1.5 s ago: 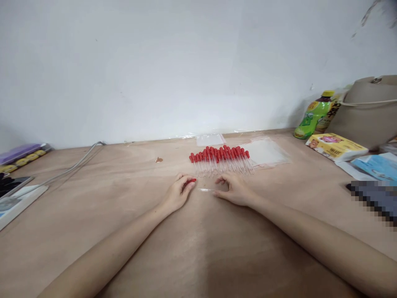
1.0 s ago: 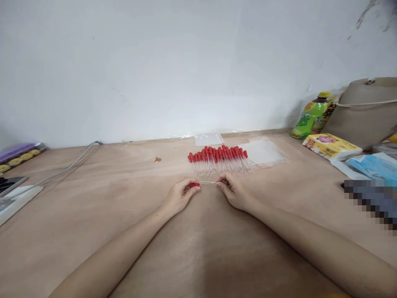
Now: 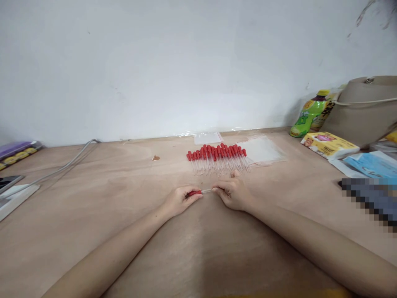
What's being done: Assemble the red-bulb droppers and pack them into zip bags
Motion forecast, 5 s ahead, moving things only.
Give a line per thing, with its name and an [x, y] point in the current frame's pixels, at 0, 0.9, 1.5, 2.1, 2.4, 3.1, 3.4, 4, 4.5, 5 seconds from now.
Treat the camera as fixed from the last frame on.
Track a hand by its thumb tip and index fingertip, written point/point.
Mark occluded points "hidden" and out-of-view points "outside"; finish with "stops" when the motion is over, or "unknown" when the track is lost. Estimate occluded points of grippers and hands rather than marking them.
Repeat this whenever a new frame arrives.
red rubber dropper bulb: [195, 193] [189, 174] [193, 151] hidden hidden hidden hidden hidden hidden hidden
clear glass dropper tube: [208, 190] [199, 184] [197, 162] hidden hidden hidden hidden hidden hidden hidden
clear zip bag: [263, 149] [263, 149] [263, 149] [263, 149] [264, 149] [187, 209] [195, 214] [190, 203] [191, 200] [196, 199]
left hand: [201, 195]/[203, 194] [194, 174]/[187, 170] [199, 155]/[193, 150] [183, 182]/[180, 173] [183, 182]/[181, 175] [187, 197]/[195, 181] [186, 233]/[195, 196] [198, 216]/[203, 189] [193, 214]/[199, 188] [195, 213]/[201, 192]
right hand: [215, 188]/[213, 191] [206, 189]/[204, 195] [222, 180]/[219, 179] [257, 153]/[262, 150] [261, 156]/[263, 160] [212, 189]/[202, 188] [220, 185]/[214, 181] [218, 213]/[209, 206] [225, 227]/[212, 215] [216, 158]/[215, 154]

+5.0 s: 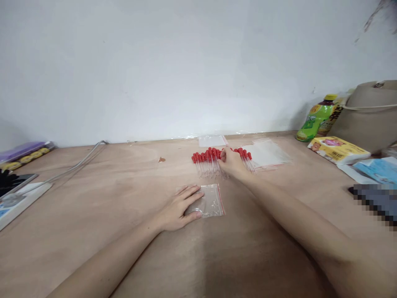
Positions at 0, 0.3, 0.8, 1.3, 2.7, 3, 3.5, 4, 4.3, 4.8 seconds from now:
clear zip bag: [202, 201] [203, 201] [205, 200] [213, 199] [213, 199] [215, 200] [216, 200] [215, 200] [217, 199] [216, 197]
red-bulb dropper: hidden [226, 157] [233, 162] [240, 185] [216, 204] stops
red-bulb dropper: hidden hidden hidden hidden hidden hidden [236, 156] [248, 164] [245, 187] [223, 200]
left hand: [200, 215]/[206, 194] [199, 212]/[204, 197] [198, 215]/[205, 194] [205, 209]/[209, 195] [207, 212]/[205, 204] [205, 212]/[204, 206] [199, 213]/[207, 209] [197, 212]/[206, 210] [200, 212]/[210, 204] [204, 213]/[212, 193]
right hand: [221, 161]/[220, 157] [218, 160]/[219, 151] [229, 165]/[232, 149] [240, 181]/[244, 180] [230, 203]/[227, 203] [233, 181]/[234, 183] [226, 147]/[227, 148] [253, 150]/[254, 154] [254, 177]/[254, 180] [235, 199]/[233, 198]

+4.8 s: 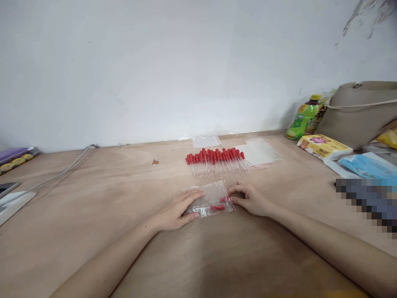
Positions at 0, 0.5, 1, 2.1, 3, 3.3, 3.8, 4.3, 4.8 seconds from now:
red-bulb dropper: hidden hidden hidden [237, 155] [228, 189] [215, 196] [210, 198] stops
red-bulb dropper: hidden hidden hidden hidden hidden hidden hidden [232, 157] [244, 167]
left hand: [198, 215]/[206, 194] [198, 214]/[207, 195] [199, 212]/[207, 199] [198, 209]/[207, 197] stops
right hand: [229, 199]/[227, 199] [222, 198]/[221, 199] [224, 200]/[221, 204] [242, 138]/[242, 143] [239, 187]/[238, 184] [227, 193]/[227, 191] [231, 175]/[230, 177] [222, 150]/[224, 150] [249, 150]/[251, 153]

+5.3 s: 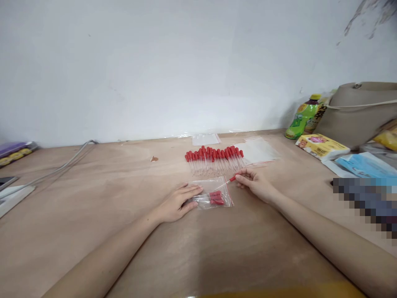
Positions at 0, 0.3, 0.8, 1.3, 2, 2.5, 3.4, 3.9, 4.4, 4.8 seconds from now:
clear zip bag: [209, 193] [209, 193] [210, 192] [210, 193] [210, 193] [210, 192] [209, 193] [209, 193] [206, 196] [190, 195]
red-bulb dropper: [228, 183] [220, 189] [210, 190] [208, 190] [208, 190] [208, 190] [208, 190] hidden hidden hidden
red-bulb dropper: hidden hidden hidden [234, 156] [241, 164] [237, 173] [217, 187] [212, 184] [204, 190] hidden
left hand: [196, 203]/[205, 189] [196, 204]/[205, 187] [197, 203]/[207, 193] [197, 204]/[206, 193] [197, 204]/[206, 192] [196, 203]/[204, 192] [197, 204]/[206, 187] [197, 204]/[206, 188] [186, 202]/[200, 195] [203, 212]/[207, 193]
right hand: [236, 177]/[236, 176] [228, 188]/[226, 186] [227, 185]/[224, 186] [225, 150]/[225, 150] [246, 150]/[249, 150] [245, 164]/[247, 167] [222, 188]/[218, 189] [220, 183]/[218, 183] [229, 184]/[227, 179] [251, 162]/[250, 158]

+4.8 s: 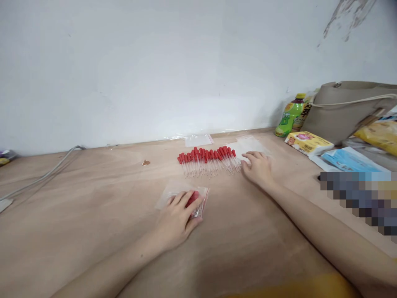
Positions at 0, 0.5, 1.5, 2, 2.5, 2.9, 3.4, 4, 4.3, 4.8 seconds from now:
clear zip bag: [183, 199] [174, 190] [157, 173] stops
clear zip bag: hidden [249, 151] [201, 198] [177, 199] [179, 209] [187, 205] [196, 200] [199, 201] [200, 200] [202, 196]
clear zip bag: hidden [249, 152] [204, 198] [201, 198] [245, 140] [250, 152] [256, 153] stops
red-bulb dropper: hidden hidden hidden hidden hidden hidden [235, 157] [234, 174] [230, 177] [213, 195]
right hand: [243, 161]/[242, 157] [253, 157]/[253, 160] [224, 191]/[220, 193] [221, 207]/[213, 201] [262, 143]/[261, 146] [252, 158]/[255, 159] [230, 148]/[230, 149] [243, 160]/[243, 160] [238, 167]/[239, 167] [224, 194]/[224, 193]

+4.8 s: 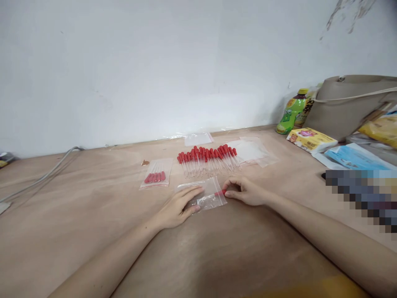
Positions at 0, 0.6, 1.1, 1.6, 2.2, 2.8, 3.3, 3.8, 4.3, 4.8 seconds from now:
red-bulb dropper: [213, 195] [205, 202] [209, 203] stops
red-bulb dropper: hidden hidden [233, 156] [236, 151] [225, 185] [207, 200] stops
red-bulb dropper: hidden hidden hidden hidden hidden hidden [230, 158] [234, 154] [228, 183] [217, 191]
left hand: [199, 207]/[205, 189] [195, 206]/[199, 198] [192, 206]/[195, 203] [194, 211]/[199, 204] [195, 209]/[199, 193] [196, 209]/[200, 192] [195, 208]/[201, 196] [195, 208]/[200, 196] [195, 207]/[197, 187] [195, 207]/[198, 188]
right hand: [225, 194]/[225, 192] [221, 201]/[218, 200] [225, 150]/[230, 148] [235, 147]/[236, 140] [234, 183]/[234, 180] [223, 197]/[224, 201] [223, 154]/[227, 156] [232, 152]/[237, 146] [235, 175]/[237, 173] [229, 189]/[228, 188]

